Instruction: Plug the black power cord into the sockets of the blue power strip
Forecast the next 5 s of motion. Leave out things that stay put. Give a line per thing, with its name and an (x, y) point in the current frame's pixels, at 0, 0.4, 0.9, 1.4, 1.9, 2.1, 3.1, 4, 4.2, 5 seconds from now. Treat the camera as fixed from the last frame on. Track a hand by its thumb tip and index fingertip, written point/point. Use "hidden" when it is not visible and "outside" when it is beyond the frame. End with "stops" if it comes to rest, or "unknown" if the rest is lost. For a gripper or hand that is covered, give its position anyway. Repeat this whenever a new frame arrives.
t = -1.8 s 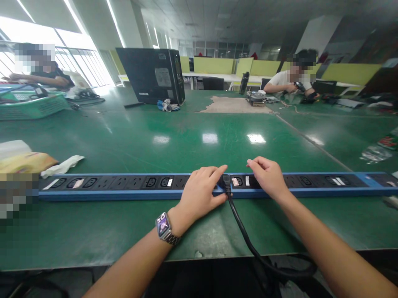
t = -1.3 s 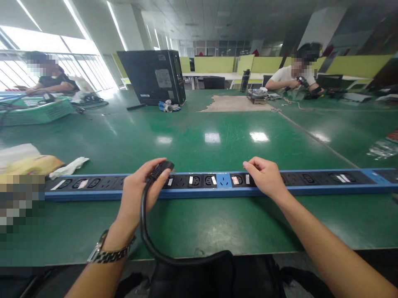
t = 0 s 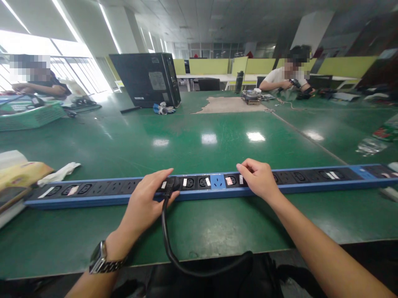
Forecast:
black power cord with plug: (165, 233) (189, 220) (216, 224) (229, 226) (230, 224) (287, 209) (288, 216) (372, 216) (357, 216) (329, 218)
left hand: (177, 193)/(174, 174) (197, 172)/(196, 156) (215, 180)/(219, 170) (218, 188)/(223, 176) (217, 192)/(214, 176) (222, 197)/(215, 174) stops
right hand: (238, 166)/(243, 175) (239, 165)/(244, 175) (239, 165)/(243, 175) (236, 166)/(241, 175) (208, 179)/(213, 178) (243, 152)/(235, 145) (261, 179)/(258, 174) (320, 174)/(312, 169) (317, 176)/(311, 169) (276, 169)/(276, 172)

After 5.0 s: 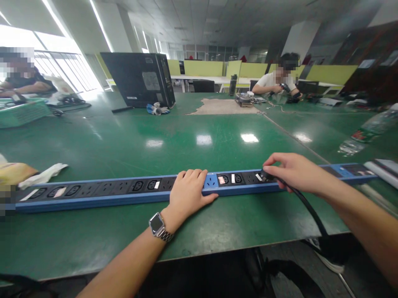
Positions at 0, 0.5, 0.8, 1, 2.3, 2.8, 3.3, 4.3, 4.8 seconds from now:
black power cord with plug: (311, 210) (287, 212) (281, 217) (278, 214) (216, 219) (200, 220) (224, 223) (141, 233) (158, 235)
left hand: (215, 194)/(208, 173) (216, 194)/(208, 173) (216, 194)/(209, 173) (217, 195)/(210, 172) (213, 176)/(212, 165) (210, 174)/(210, 165) (214, 190)/(220, 172) (166, 184)/(167, 171) (172, 197)/(173, 175)
right hand: (265, 167)/(265, 170) (250, 168)/(252, 171) (249, 172)/(252, 173) (247, 169)/(251, 174) (263, 160)/(269, 170) stops

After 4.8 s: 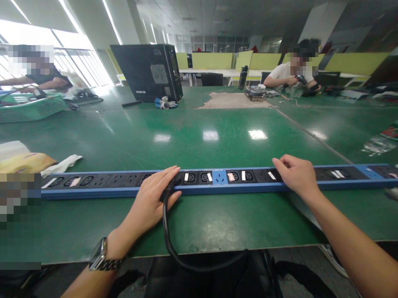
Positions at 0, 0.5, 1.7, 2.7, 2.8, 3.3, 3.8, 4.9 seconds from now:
black power cord with plug: (166, 228) hidden (231, 219) (307, 216) (307, 215) (300, 211) (295, 216) (376, 212)
right hand: (274, 159)/(280, 170) (274, 159)/(280, 169) (274, 160)/(279, 169) (269, 170)/(265, 164) (269, 172)/(265, 167) (268, 171)/(266, 169) (262, 174)/(262, 172) (316, 161)/(313, 165)

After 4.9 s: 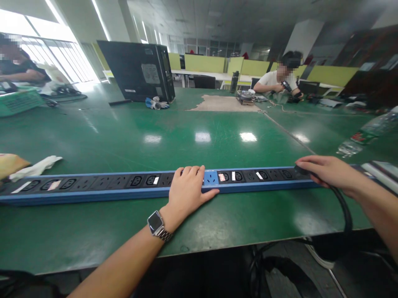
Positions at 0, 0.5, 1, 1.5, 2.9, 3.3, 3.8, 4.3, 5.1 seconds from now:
black power cord with plug: (345, 207) (343, 207) (334, 210) hidden (277, 211) (253, 211) (230, 215) (228, 216) (133, 227)
left hand: (217, 189)/(206, 168) (217, 189)/(207, 168) (217, 189)/(205, 168) (217, 189)/(205, 168) (217, 190)/(206, 169) (216, 190)/(204, 162) (216, 189)/(205, 161) (215, 187)/(215, 164) (165, 172)/(165, 161)

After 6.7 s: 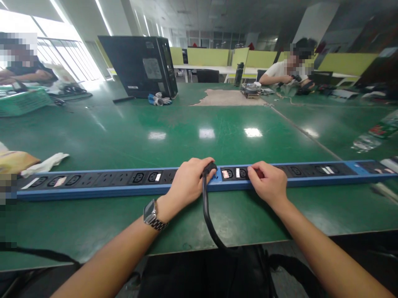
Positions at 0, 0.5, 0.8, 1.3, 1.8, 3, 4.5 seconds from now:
black power cord with plug: (206, 215) (228, 220) (227, 218) (337, 191) (294, 210) (395, 189) (355, 207)
left hand: (215, 172)/(216, 164) (216, 184)/(224, 170) (218, 187)/(208, 164) stops
right hand: (250, 168)/(251, 173) (250, 169)/(251, 174) (229, 171)/(231, 169) (302, 134)/(291, 129) (256, 165)/(263, 172) (322, 136)/(332, 142) (307, 166)/(313, 169)

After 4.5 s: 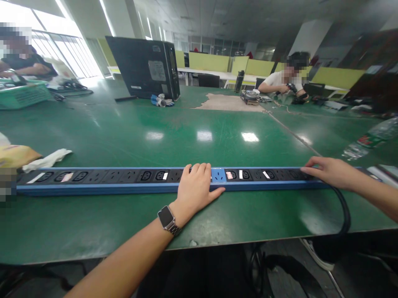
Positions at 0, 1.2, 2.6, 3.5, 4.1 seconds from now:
black power cord with plug: (346, 209) (289, 211) (235, 217) (141, 222) (162, 226)
left hand: (223, 188)/(212, 167) (224, 189)/(212, 167) (221, 187)/(215, 165) (170, 171)/(170, 160) (180, 185)/(182, 166)
right hand: (304, 170)/(309, 173) (254, 166)/(260, 170) (218, 163)/(223, 171) (246, 171)/(246, 176) (245, 174)/(245, 178)

